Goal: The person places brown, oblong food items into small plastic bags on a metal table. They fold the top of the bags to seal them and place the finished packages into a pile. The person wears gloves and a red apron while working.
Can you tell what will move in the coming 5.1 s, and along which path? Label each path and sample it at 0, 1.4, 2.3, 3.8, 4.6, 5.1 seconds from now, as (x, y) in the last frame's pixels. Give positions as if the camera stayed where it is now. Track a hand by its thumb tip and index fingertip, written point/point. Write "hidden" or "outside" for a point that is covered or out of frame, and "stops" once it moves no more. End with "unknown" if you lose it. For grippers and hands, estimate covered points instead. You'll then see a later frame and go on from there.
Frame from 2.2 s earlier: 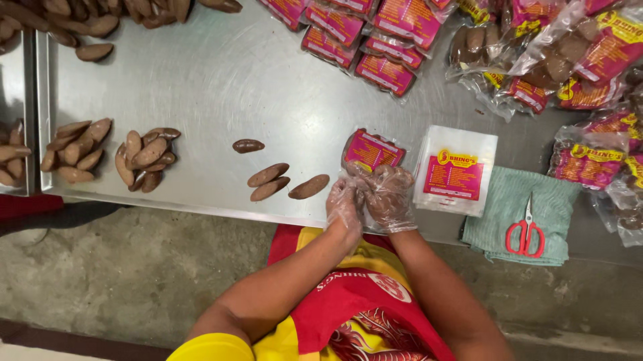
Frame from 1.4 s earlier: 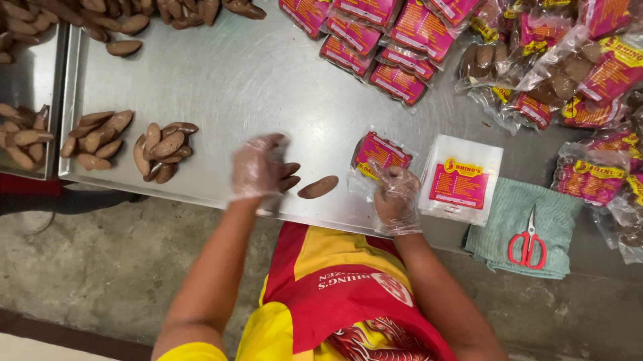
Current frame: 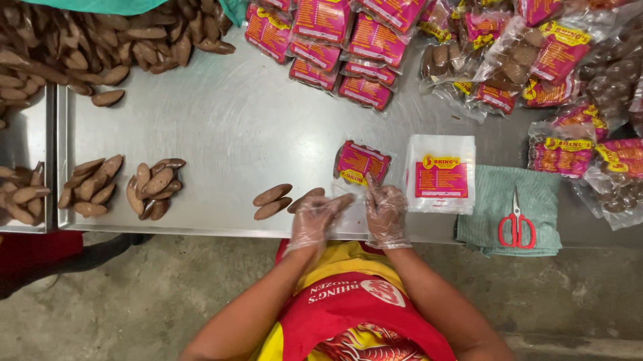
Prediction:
brown sausage piece: (306, 199) (348, 206) hidden hidden hidden hidden
pair of brown sausage pieces: (272, 202) (272, 202) (272, 202) (269, 184) (350, 203) hidden
left hand: (341, 206)/(333, 204) (348, 212)/(350, 197) (323, 208)/(324, 200) (260, 192)/(265, 179) (352, 213)/(354, 199) (347, 199)/(357, 195)
right hand: (368, 194)/(368, 175) (367, 197)/(366, 182) (381, 194)/(388, 191) (361, 199)/(357, 171) (347, 200)/(340, 182) (351, 204)/(341, 189)

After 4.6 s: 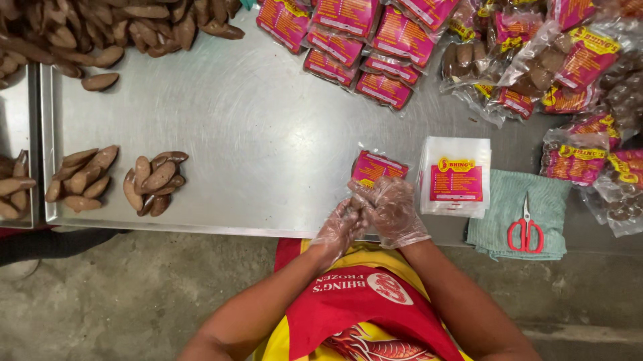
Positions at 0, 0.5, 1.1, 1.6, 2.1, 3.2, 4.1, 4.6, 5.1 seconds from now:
pink-labelled plastic bag: (378, 171) (377, 174) (372, 171) (373, 178) (376, 178) (372, 188) (349, 200) (321, 185) (306, 186)
left hand: (360, 215)/(361, 201) (355, 201)/(365, 197) (355, 184)/(350, 168) (344, 197)/(354, 173) (351, 204)/(360, 182) (365, 191)/(375, 185) (328, 184)/(343, 172) (309, 188)/(311, 180) (292, 166)/(291, 175)
right hand: (358, 203)/(351, 184) (360, 206)/(350, 190) (356, 198)/(351, 183) (379, 214)/(378, 178) (382, 218)/(387, 180) (395, 183)/(393, 163) (372, 190)/(348, 179) (328, 182)/(332, 176) (320, 179)/(312, 169)

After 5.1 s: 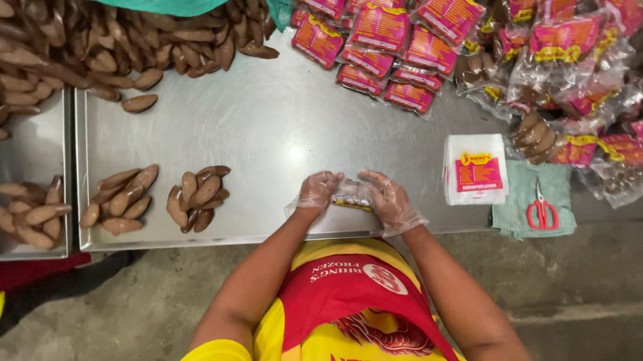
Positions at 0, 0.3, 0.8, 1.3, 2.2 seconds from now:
pink-labelled plastic bag: (353, 196) (374, 202) (374, 183) (392, 50) (379, 31)
left hand: (341, 177)/(337, 186) (374, 218)/(376, 196) (374, 172)/(362, 162) (377, 52)/(373, 25) (249, 191)/(241, 178)
right hand: (372, 187)/(364, 178) (376, 186)/(373, 172) (380, 193)/(381, 175) (419, 160)/(408, 148) (389, 177)/(390, 175)

